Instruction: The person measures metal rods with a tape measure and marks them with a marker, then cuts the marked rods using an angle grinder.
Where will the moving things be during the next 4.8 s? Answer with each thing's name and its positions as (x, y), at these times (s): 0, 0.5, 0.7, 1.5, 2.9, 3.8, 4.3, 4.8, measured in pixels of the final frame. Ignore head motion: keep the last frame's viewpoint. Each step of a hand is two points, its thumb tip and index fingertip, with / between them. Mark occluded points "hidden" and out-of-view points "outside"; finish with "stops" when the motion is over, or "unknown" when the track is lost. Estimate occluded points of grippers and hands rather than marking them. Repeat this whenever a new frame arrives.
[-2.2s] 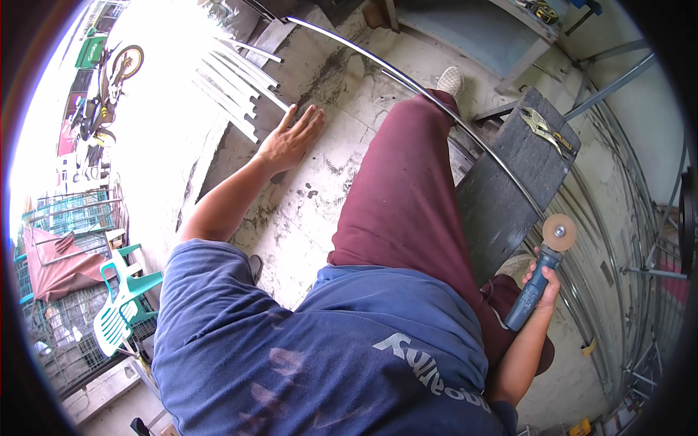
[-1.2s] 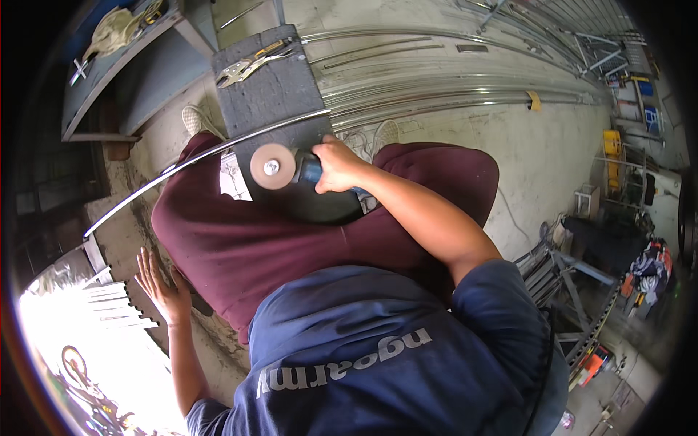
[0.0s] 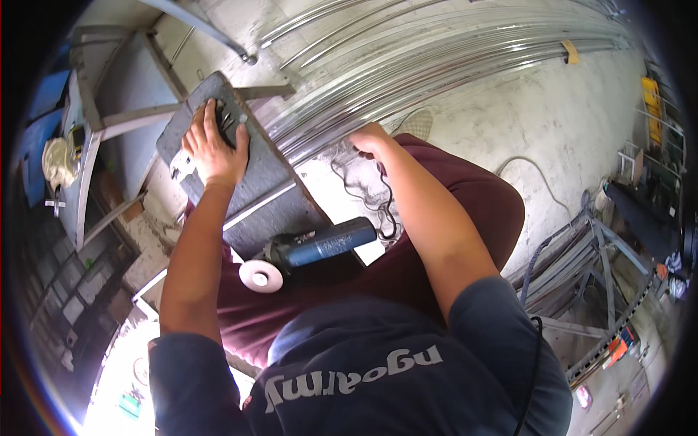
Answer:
blue angle grinder: (308, 250) (308, 250) (308, 250) (308, 250) (308, 250) (308, 250) (333, 254) (248, 245)
long shiny steel rod: hidden hidden hidden (431, 107) (447, 181) (443, 206) (436, 282) (477, 289)
left hand: (243, 126)/(211, 98) (243, 127)/(210, 101) (242, 127)/(210, 103) (237, 126)/(205, 98) (231, 320)/(214, 314) (371, 218)/(340, 188) (337, 284)/(313, 255) (323, 292)/(302, 265)
right hand: (344, 130)/(348, 129) (335, 111)/(342, 118) (339, 118)/(342, 124) (430, 89)/(423, 89) (370, 157)/(389, 201) (406, 205)/(324, 202) (299, 249)/(268, 225) (280, 256)/(263, 236)

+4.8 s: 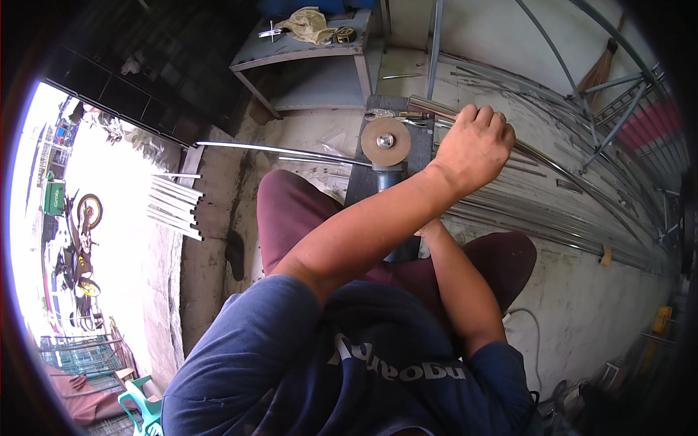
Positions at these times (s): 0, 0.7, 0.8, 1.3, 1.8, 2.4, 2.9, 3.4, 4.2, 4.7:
blue angle grinder: (388, 172) (389, 165) (391, 164) (399, 156) (404, 152) (404, 151) (403, 152) (398, 161) (420, 219) (397, 204)
long shiny steel rod: (540, 158) (541, 165) (541, 164) (536, 162) (532, 163) (531, 163) (531, 163) (539, 164) (482, 167) (425, 175)
left hand: (496, 146)/(500, 133) (520, 166)/(489, 146) (519, 165)/(484, 150) (514, 161)/(471, 156) (513, 157)/(471, 152) (512, 158)/(470, 152) (503, 159)/(469, 152) (518, 161)/(479, 154) (452, 169)/(418, 154) (403, 183)/(366, 154)
right hand: (393, 198)/(386, 186) (394, 178)/(383, 183) (392, 180)/(386, 182) (377, 179)/(388, 191) (386, 181)/(394, 185) (386, 179)/(396, 182) (384, 180)/(397, 179) (405, 168)/(394, 171) (407, 208)/(403, 194) (398, 216)/(394, 183)

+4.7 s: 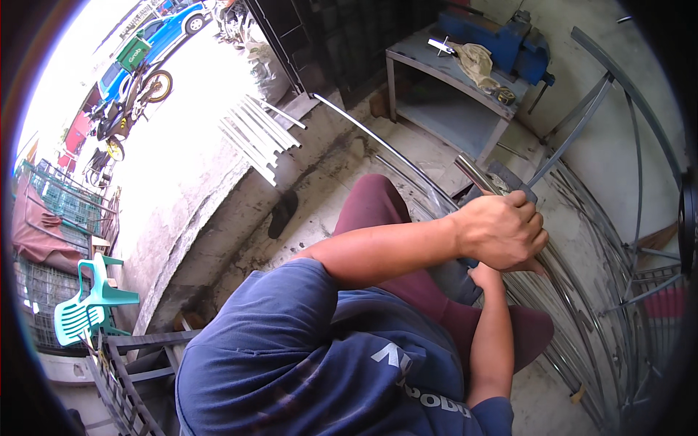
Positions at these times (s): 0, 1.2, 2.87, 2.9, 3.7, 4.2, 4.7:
long shiny steel rod: (552, 275) (462, 272) (475, 314) (475, 313) (483, 307) (475, 298) (458, 262)
white marker pen: hidden hidden hidden hidden (495, 65) (523, 98) (453, 137)
black and yellow tape measure: (504, 96) (504, 96) (504, 96) (504, 96) (504, 96) (514, 101) (461, 188)
left hand: (533, 270)/(523, 232) (376, 193)/(381, 191) (477, 90)/(481, 86) (478, 88)/(482, 84) (498, 82)/(485, 72) (509, 111)/(511, 91) (463, 221)/(452, 168)
right hand: (466, 275)/(478, 246) (538, 355)/(546, 359) (499, 330)/(515, 320) (499, 330)/(516, 320) (511, 321)/(524, 312) (510, 321)/(523, 312) (499, 295)/(519, 277)

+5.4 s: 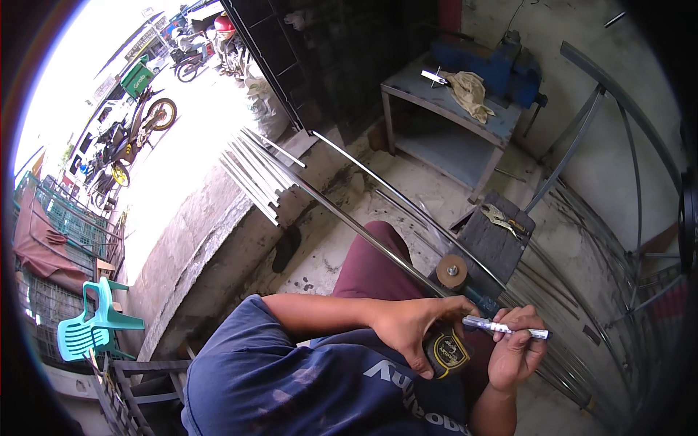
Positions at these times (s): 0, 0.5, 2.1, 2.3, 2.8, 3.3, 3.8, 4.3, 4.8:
white marker pen: (505, 328) (477, 345) (478, 315) (511, 328) (474, 328) (480, 329) (546, 339) (539, 355) (541, 362)
black and yellow tape measure: (446, 350) (420, 354) (459, 294) (457, 294) (458, 298) (467, 315) (538, 325) (533, 343) (535, 348)
left hand: (424, 372)/(472, 318) (451, 328)/(443, 358) (464, 323)/(479, 302) (466, 313)/(478, 276) (456, 284)/(455, 241) (452, 312)/(456, 285) (241, 107)/(250, 107) (230, 117)/(226, 122) (240, 121)/(237, 126)
right hand: (518, 336)/(506, 326) (486, 351)/(478, 340) (493, 320)/(497, 305) (525, 307)/(534, 295) (446, 323)/(475, 315) (428, 331)/(474, 317) (534, 325)/(552, 319) (530, 340)/(543, 342) (532, 349)/(544, 350)

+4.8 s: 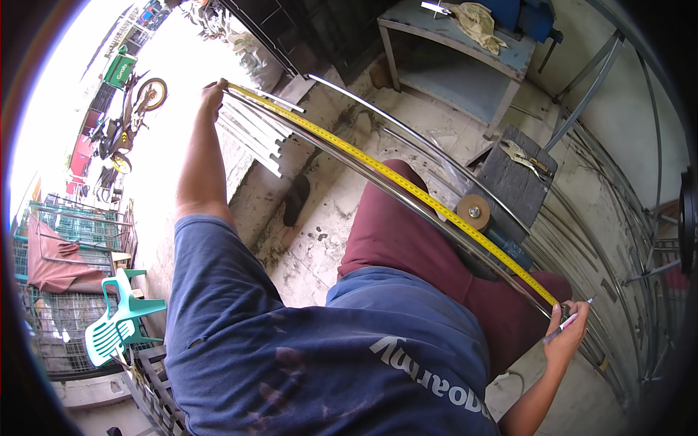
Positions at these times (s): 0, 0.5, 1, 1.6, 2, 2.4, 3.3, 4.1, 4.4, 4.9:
long shiny steel rod: (418, 210) (418, 210) (489, 266) (479, 236) (473, 231) (477, 233) (500, 252) (496, 254) (486, 242) (480, 240)
white marker pen: (567, 322) (557, 318) (554, 318) (565, 310) (560, 307) stops
black and yellow tape measure: (566, 310) (554, 309) (554, 310) (565, 302) (559, 302) (557, 298) (558, 303) stops
left hand: (224, 77)/(223, 83) (362, 194)/(368, 199) (400, 198)/(413, 205) (265, 89)/(275, 90) (267, 90)/(275, 93) (300, 96)/(282, 89) (483, 242)/(484, 218) (440, 210)/(448, 191) (411, 193)/(418, 175) (416, 186)/(412, 165)

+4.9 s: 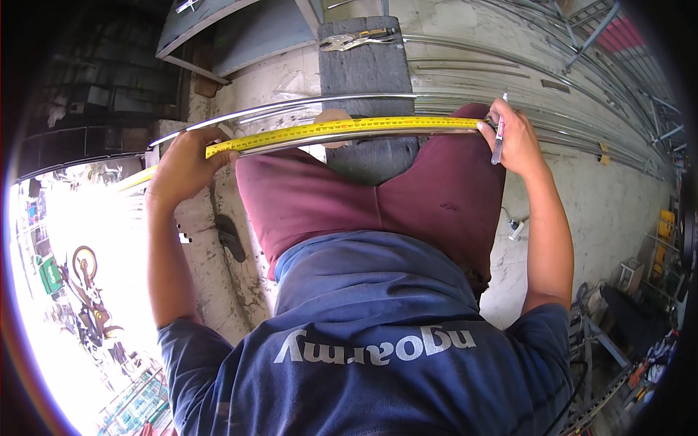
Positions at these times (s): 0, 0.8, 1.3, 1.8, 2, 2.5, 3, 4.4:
long shiny steel rod: (358, 136) (354, 137) (353, 139) (353, 139) (352, 139) (352, 138) (349, 140) (280, 151)
white marker pen: (501, 130) (499, 130) (500, 130) (502, 131) (506, 129) (516, 136) (510, 133) (319, 164)
black and yellow tape measure: (490, 123) (489, 125) (491, 123) (492, 123) (496, 124) (504, 126) (499, 128) (494, 143)
left hand: (235, 156)/(225, 142) (222, 149)/(217, 147) (224, 152)/(216, 152) (226, 152)/(216, 153) (226, 152)/(216, 153) (226, 150)/(217, 150) (226, 150)/(217, 151) (236, 149)/(229, 143)
right hand: (482, 125)/(497, 120) (482, 125)/(497, 120) (482, 126)/(498, 121) (482, 128)/(499, 123) (484, 129)/(504, 121) (490, 137)/(513, 127) (481, 130)/(503, 115) (279, 163)/(281, 155)

